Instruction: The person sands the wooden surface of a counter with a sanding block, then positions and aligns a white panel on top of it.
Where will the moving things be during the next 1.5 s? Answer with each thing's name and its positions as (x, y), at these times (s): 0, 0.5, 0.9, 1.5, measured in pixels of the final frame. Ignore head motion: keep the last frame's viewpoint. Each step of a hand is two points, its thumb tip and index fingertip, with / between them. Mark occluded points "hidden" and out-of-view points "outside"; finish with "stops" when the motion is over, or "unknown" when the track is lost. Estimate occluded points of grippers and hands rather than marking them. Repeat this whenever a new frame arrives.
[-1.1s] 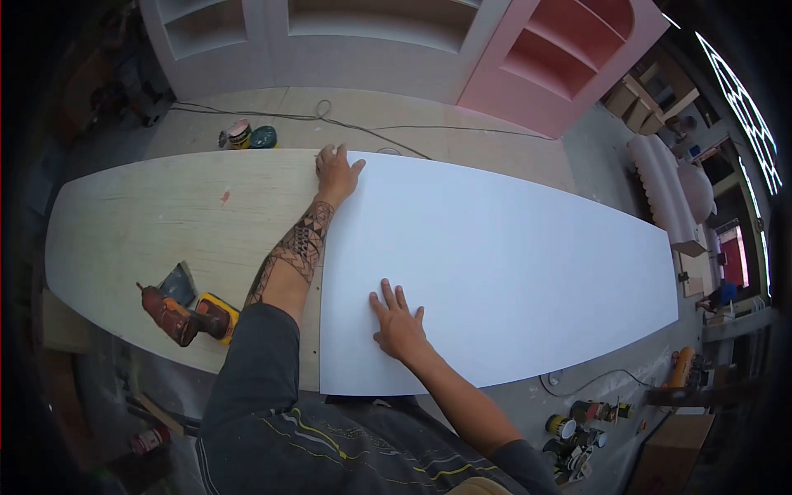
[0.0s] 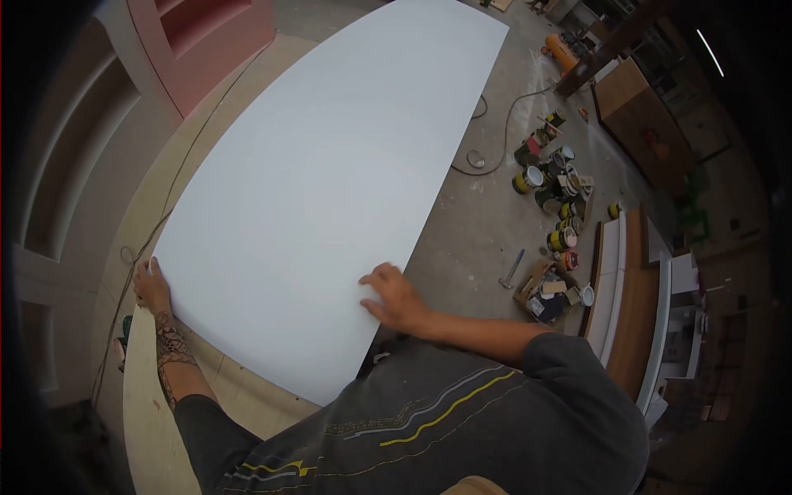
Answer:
right hand: (367, 302)/(370, 278) (394, 277)/(406, 260) stops

